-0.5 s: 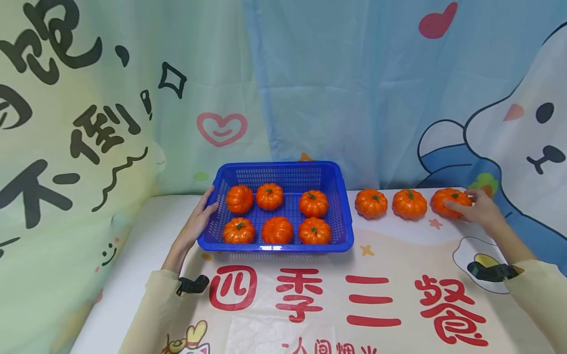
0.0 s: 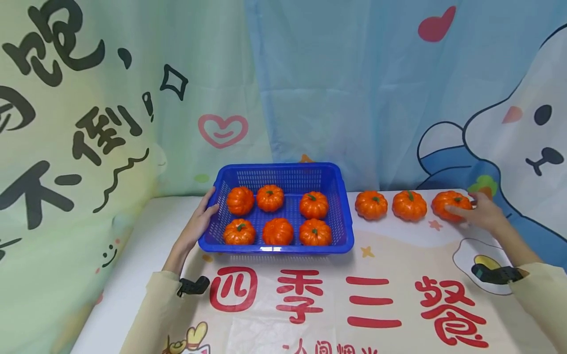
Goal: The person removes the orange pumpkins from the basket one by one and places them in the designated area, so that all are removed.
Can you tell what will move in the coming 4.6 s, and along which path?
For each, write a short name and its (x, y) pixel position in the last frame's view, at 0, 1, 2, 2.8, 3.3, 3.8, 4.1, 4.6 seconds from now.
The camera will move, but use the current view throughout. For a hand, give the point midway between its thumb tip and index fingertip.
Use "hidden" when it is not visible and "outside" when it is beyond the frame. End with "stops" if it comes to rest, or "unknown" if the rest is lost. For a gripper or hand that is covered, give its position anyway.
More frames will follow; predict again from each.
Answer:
small orange pumpkin: (278, 233) (278, 233) (278, 233) (278, 233) (272, 232) (272, 233) (273, 225) (306, 207)
right hand: (463, 199) (398, 220) (343, 237) (281, 227) (275, 230) (275, 230) (276, 220) (312, 201)

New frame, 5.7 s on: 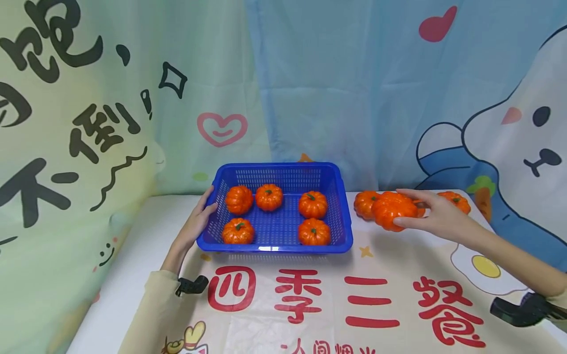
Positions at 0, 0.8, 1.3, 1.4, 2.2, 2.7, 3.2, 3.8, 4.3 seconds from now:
small orange pumpkin: (394, 211) (389, 212) (387, 216) (386, 216) (386, 215) (384, 219) (384, 220) (377, 230) (373, 232)
right hand: (400, 204) (394, 206) (385, 208) (387, 208) (389, 211) (387, 214) (388, 220) (381, 230) (378, 232)

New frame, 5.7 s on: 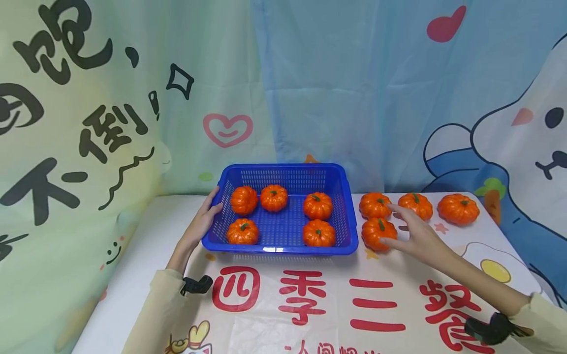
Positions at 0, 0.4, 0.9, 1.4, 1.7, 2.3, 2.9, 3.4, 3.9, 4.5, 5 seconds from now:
small orange pumpkin: (274, 199) (274, 199) (274, 199) (274, 199) (274, 199) (273, 199) (273, 198) (270, 193) (279, 199) (290, 233) (318, 262)
right hand: (388, 221) (377, 218) (349, 221) (317, 205) (293, 196) (276, 193) (279, 194) (277, 190) (287, 196) (297, 229) (324, 257)

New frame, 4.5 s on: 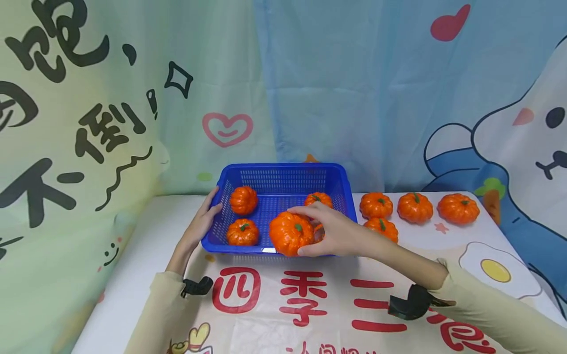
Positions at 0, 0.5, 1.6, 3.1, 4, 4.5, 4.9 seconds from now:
small orange pumpkin: (291, 234) (321, 264) (388, 262) (424, 239) stops
right hand: (299, 230) (327, 259) (393, 255) (427, 232) (432, 226) (411, 230) (383, 234)

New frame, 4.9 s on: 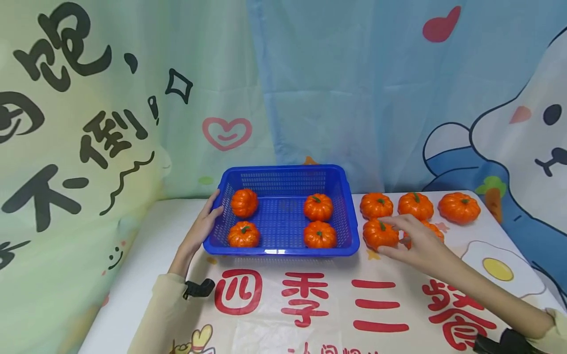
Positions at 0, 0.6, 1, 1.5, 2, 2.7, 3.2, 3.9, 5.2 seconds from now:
small orange pumpkin: (245, 203) (245, 203) (245, 203) (243, 203) (244, 202) (255, 200) (294, 241) (346, 239) (450, 218)
right hand: (382, 233) (324, 224) (267, 196) (246, 196) (246, 197) (258, 197) (298, 231) (350, 229) (449, 212)

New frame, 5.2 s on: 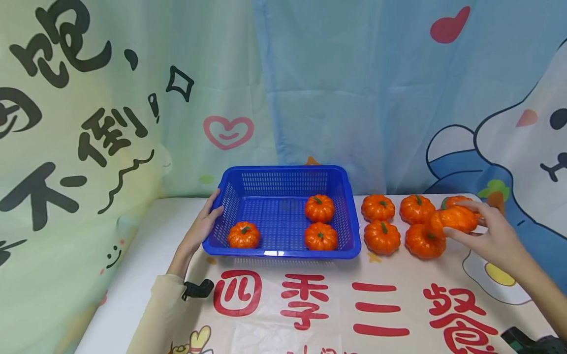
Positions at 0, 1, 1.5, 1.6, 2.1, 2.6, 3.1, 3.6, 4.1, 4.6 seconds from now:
small orange pumpkin: (454, 221) (475, 230) (487, 233) (487, 233) (480, 239) (474, 242) stops
right hand: (453, 215) (481, 228) (494, 228) (493, 230) (486, 236) (478, 239) (478, 236) (475, 220) (420, 239) (387, 256)

